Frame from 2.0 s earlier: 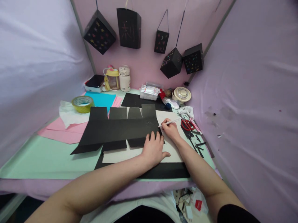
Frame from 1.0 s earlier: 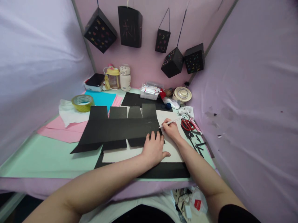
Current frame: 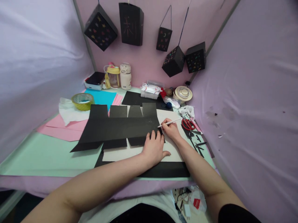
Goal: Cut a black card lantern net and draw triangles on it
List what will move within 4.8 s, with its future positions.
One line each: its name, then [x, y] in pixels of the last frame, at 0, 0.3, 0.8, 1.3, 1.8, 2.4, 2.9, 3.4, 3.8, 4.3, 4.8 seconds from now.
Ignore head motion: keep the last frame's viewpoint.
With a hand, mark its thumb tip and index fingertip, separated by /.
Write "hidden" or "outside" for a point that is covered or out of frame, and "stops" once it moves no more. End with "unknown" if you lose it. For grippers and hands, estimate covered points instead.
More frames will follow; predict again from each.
white pen: [169, 122] [170, 122] [172, 122] [170, 121] [170, 122] [170, 122] [170, 122] [170, 122] [170, 122] [176, 121] [183, 122]
right hand: [163, 124]/[163, 126] [164, 124]/[164, 126] [167, 122]/[166, 124] [165, 123]/[164, 125] [165, 124]/[164, 125] [165, 124]/[164, 126] [164, 124]/[164, 125] [164, 124]/[164, 126] [165, 124]/[164, 126] [168, 120]/[167, 122] [173, 118]/[173, 121]

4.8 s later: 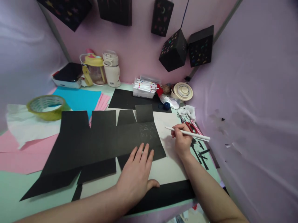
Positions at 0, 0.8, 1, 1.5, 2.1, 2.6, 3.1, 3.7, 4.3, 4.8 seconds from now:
white pen: [187, 133] [175, 135] [167, 139] [162, 142] [162, 142] [161, 141] [162, 141] [162, 140] [164, 141] [165, 140]
right hand: [175, 127]/[174, 130] [161, 131]/[160, 131] [155, 137]/[153, 137] [151, 139]/[148, 139] [150, 140]/[148, 140] [149, 139]/[147, 138] [149, 139]/[149, 142] [150, 139]/[149, 140] [151, 139]/[152, 142] [151, 139]/[152, 142]

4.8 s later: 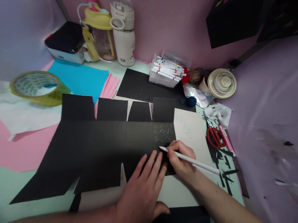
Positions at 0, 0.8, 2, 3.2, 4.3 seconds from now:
white pen: [189, 160] [187, 162] [200, 142] [198, 146] [185, 146]
right hand: [168, 150]/[169, 156] [167, 151]/[168, 156] [185, 133]/[184, 131] [182, 142]/[179, 140] [171, 146]/[170, 149]

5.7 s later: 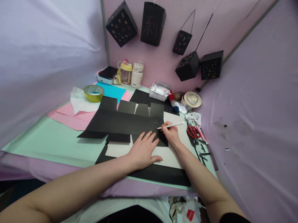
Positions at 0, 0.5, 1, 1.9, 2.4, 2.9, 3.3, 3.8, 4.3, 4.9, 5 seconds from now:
white pen: [170, 126] [170, 126] [170, 126] [170, 126] [182, 122] [183, 121] [182, 124] [169, 129] stops
right hand: [163, 127]/[162, 129] [163, 128]/[162, 130] [162, 127]/[161, 129] [162, 128]/[162, 131] [174, 119]/[173, 120] [175, 117]/[174, 118] [173, 120]/[171, 121] [162, 129]/[161, 130] [161, 129]/[161, 131] [162, 127]/[162, 130] [162, 127]/[162, 130]

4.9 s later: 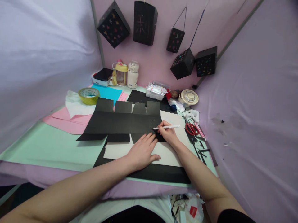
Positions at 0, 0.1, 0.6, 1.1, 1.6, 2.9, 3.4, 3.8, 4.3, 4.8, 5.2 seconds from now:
white pen: [167, 127] [167, 127] [167, 127] [166, 127] [168, 127] [167, 134] [167, 133] [168, 134] [170, 135] [170, 135] [176, 132]
left hand: [160, 157]/[157, 140] [161, 157]/[157, 140] [161, 157]/[158, 141] [161, 157]/[157, 140] [161, 157]/[157, 141] [160, 156]/[158, 138] [158, 152]/[157, 139] stops
right hand: [159, 127]/[160, 129] [160, 126]/[160, 129] [160, 127]/[159, 129] [159, 127]/[159, 129] [161, 128]/[162, 131] [158, 132]/[158, 133] [158, 132]/[157, 130] [159, 132]/[158, 130] [161, 131]/[160, 132] [161, 131]/[161, 133] [166, 128]/[166, 131]

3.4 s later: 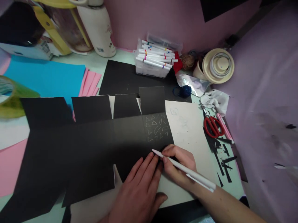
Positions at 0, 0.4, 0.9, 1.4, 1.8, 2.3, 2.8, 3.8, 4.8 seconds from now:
white pen: [183, 168] [185, 171] [189, 171] [188, 167] [198, 160] [207, 157] [191, 144] [184, 143] [185, 144]
left hand: [167, 193]/[163, 165] [166, 193]/[163, 165] [166, 193]/[164, 164] [166, 192]/[164, 164] [166, 191]/[163, 165] [171, 193]/[164, 163] [180, 192]/[167, 160] stops
right hand: [165, 159]/[163, 160] [166, 159]/[165, 161] [170, 156]/[169, 161] [169, 154]/[171, 161] [179, 149]/[180, 155] [187, 148]/[187, 144] [174, 145]/[175, 147] [171, 144]/[173, 147] [172, 144]/[173, 148]

